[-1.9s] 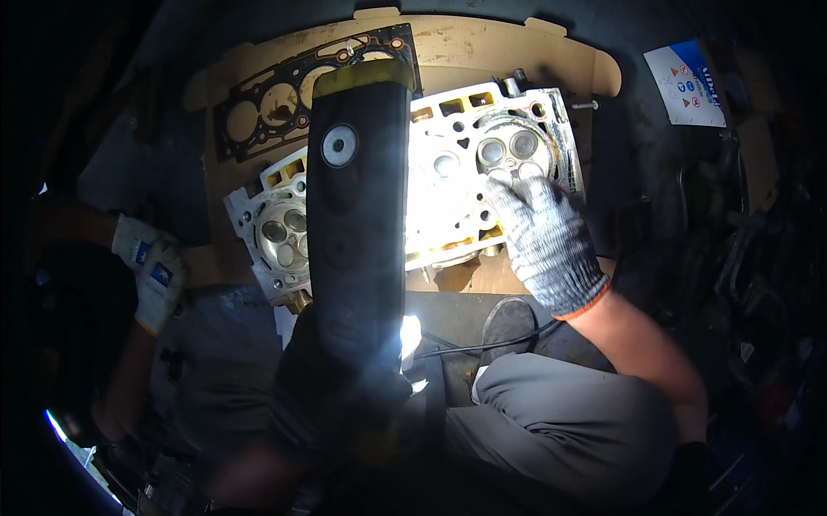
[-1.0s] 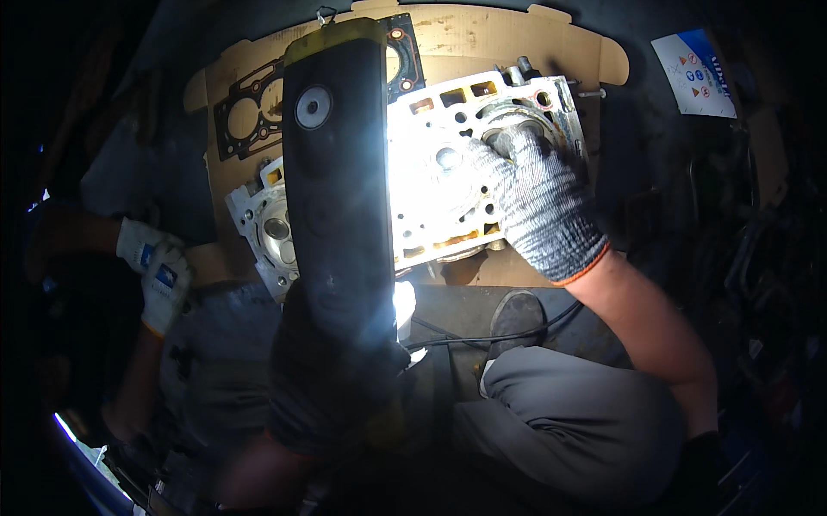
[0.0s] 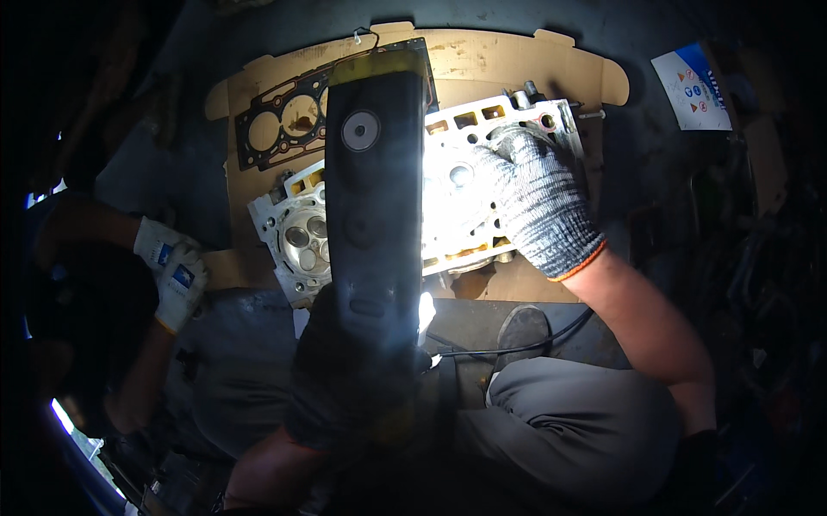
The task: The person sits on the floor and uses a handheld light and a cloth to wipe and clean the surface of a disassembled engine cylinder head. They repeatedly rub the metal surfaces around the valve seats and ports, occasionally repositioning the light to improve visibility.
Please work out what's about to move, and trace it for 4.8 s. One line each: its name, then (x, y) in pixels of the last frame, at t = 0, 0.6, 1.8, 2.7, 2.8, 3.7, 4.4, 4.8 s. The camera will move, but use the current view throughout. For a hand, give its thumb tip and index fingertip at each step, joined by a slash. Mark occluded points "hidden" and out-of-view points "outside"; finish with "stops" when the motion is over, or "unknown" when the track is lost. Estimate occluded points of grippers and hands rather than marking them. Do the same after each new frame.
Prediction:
left hand: (408, 340)/(407, 291) (414, 354)/(408, 296) (414, 376)/(407, 329) (414, 376)/(407, 320) (415, 375)/(407, 318) unknown
right hand: (487, 164)/(479, 145) (495, 156)/(486, 134) (516, 183)/(502, 154) (506, 176)/(495, 143) (507, 173)/(498, 141) (495, 154)/(490, 124) (503, 155)/(490, 130) (497, 180)/(485, 142)

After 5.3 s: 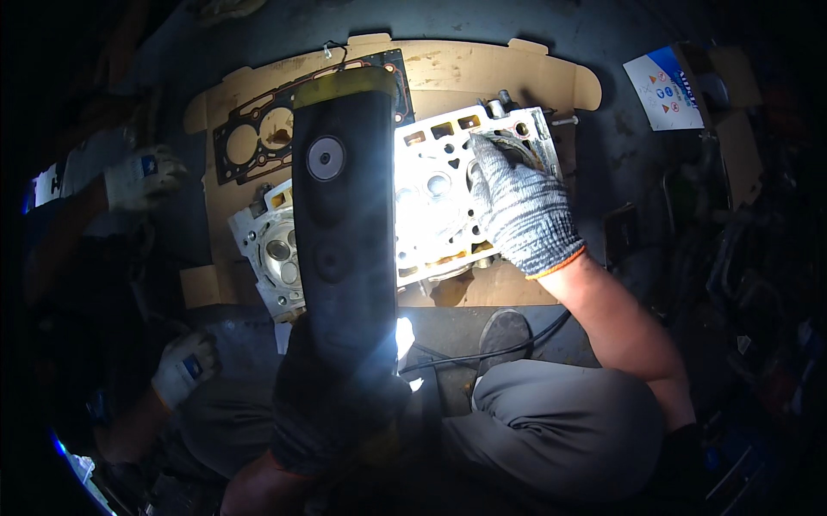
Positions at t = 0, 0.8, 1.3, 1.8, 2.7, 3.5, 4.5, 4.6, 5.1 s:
black and yellow handheld work light: (346, 248) (341, 248) (355, 245) (354, 244) (364, 242) (364, 240) (357, 244) (356, 243) (361, 239)
left hand: (388, 373)/(386, 333) (384, 379)/(384, 339) (397, 379)/(393, 330) (396, 371)/(392, 329) (400, 352)/(392, 320) (403, 370)/(394, 310) (398, 370)/(393, 314) stops
right hand: (466, 193)/(469, 147) (493, 170)/(497, 139) (498, 183)/(499, 144) (495, 182)/(488, 130) (510, 126)/(509, 116) (499, 124)/(511, 95) (510, 142)/(510, 122) (512, 128)/(521, 118) (506, 131)/(505, 97)

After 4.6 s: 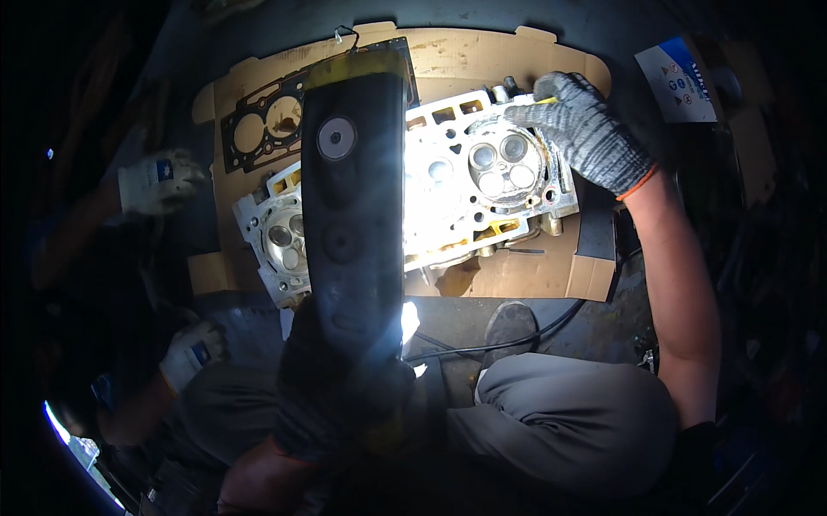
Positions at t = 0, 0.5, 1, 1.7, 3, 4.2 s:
black and yellow handheld work light: (354, 230) (360, 225) (356, 226) (366, 249) (340, 235) (332, 239)
small yellow scraper blade: (538, 103) (518, 103) (502, 105) hidden hidden hidden
left hand: (394, 359)/(389, 299) (395, 353)/(387, 295) (393, 358)/(385, 299) (406, 396)/(387, 341) (386, 384)/(376, 329) (379, 374)/(372, 319)
right hand: (518, 115)/(528, 106) (512, 118)/(511, 84) (492, 134)/(492, 96) (518, 211)/(490, 190) (480, 193)/(465, 171) (476, 200)/(458, 178)

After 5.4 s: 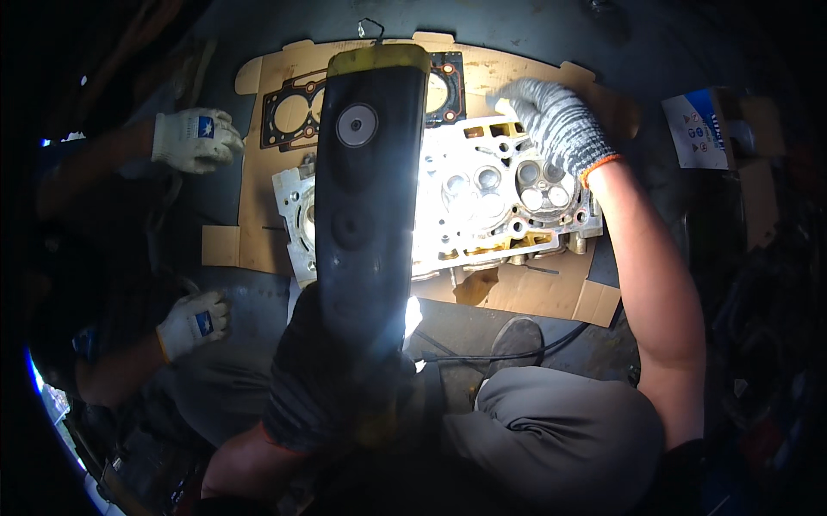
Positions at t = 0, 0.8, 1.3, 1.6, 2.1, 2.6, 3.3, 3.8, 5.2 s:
black and yellow handheld work light: (368, 222) (372, 223) (382, 222) (389, 217) (409, 220) (397, 222) (400, 218) (396, 213) (384, 212)
small yellow scraper blade: (498, 102) (580, 99) hidden hidden hidden hidden hidden hidden hidden
left hand: (389, 355)/(390, 298) (396, 343)/(394, 296) (404, 346)/(397, 292) (417, 359)/(400, 295) (411, 339)/(405, 310) (414, 360)/(412, 299) (419, 357)/(411, 294) (416, 346)/(412, 282) (412, 352)/(404, 291)
right hand: (510, 105)/(498, 97) (564, 113)/(570, 88) (537, 219)/(515, 209) (526, 229)/(508, 214) (510, 215)/(495, 196) (535, 233)/(515, 213) (515, 210)/(499, 187) (509, 216)/(492, 187) (507, 217)/(487, 189)

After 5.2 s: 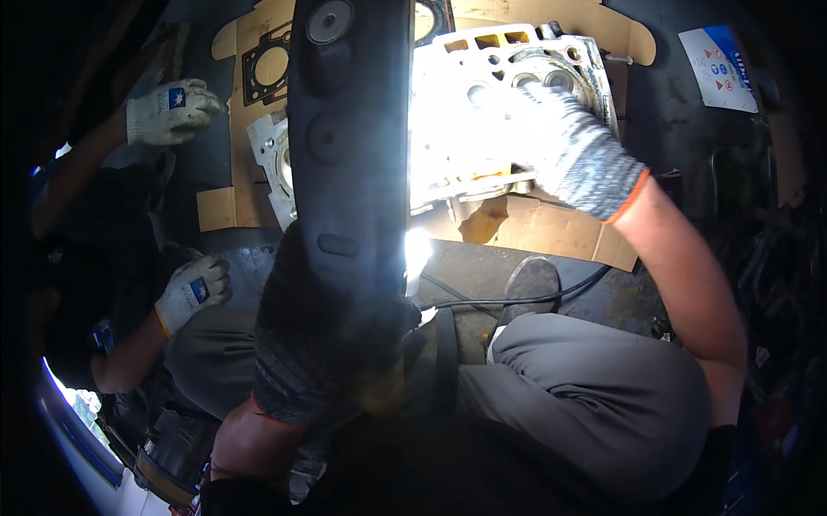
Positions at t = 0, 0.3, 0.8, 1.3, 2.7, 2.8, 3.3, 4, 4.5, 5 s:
black and yellow handheld work light: (348, 139) (346, 139) (335, 146) (340, 150) (336, 153) (342, 151) (338, 151) (335, 150) (339, 148) (337, 144)
left hand: (396, 300)/(377, 228) (390, 302)/(376, 234) (385, 310)/(364, 232) (389, 321)/(378, 244) (388, 325)/(382, 252) (386, 322)/(383, 247) (387, 320)/(372, 243) stops
right hand: (509, 141)/(483, 111) (510, 136)/(481, 106) (522, 150)/(499, 123) (520, 162)/(496, 140) (512, 204)/(484, 174) (506, 204)/(479, 172) (489, 202)/(466, 166) (489, 176)/(465, 149) (503, 154)/(489, 128) (488, 148)/(466, 117)

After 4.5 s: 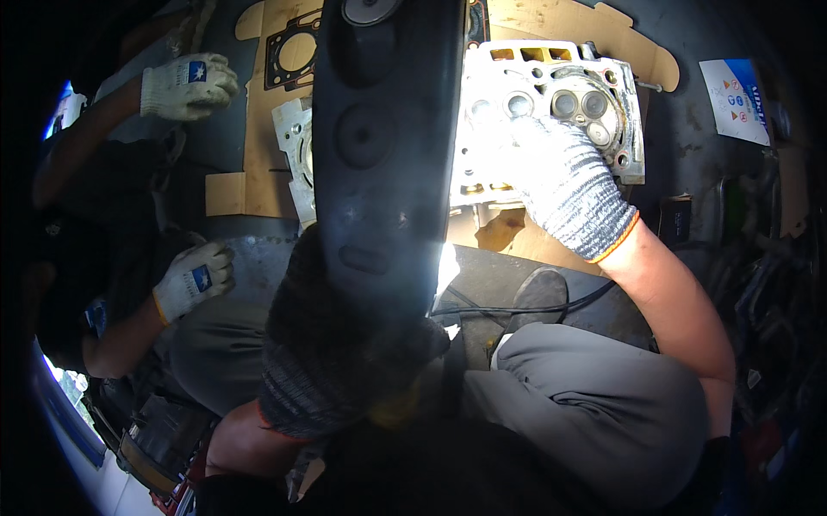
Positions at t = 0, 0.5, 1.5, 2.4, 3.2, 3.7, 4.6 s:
black and yellow handheld work light: (385, 142) (384, 137) (355, 164) (364, 161) (392, 174) (421, 177) (415, 159)
left hand: (417, 328)/(411, 250) (414, 325)/(415, 246) (405, 335)/(387, 254) (395, 321)/(398, 271) (417, 336)/(418, 269) (430, 326)/(432, 262) (434, 314)/(437, 251)
right hand: (533, 166)/(521, 139) (519, 158)/(499, 126) (562, 188)/(542, 161) (476, 322)/(478, 302) (541, 231)/(526, 201) (559, 206)/(552, 173) (546, 209)/(544, 177)

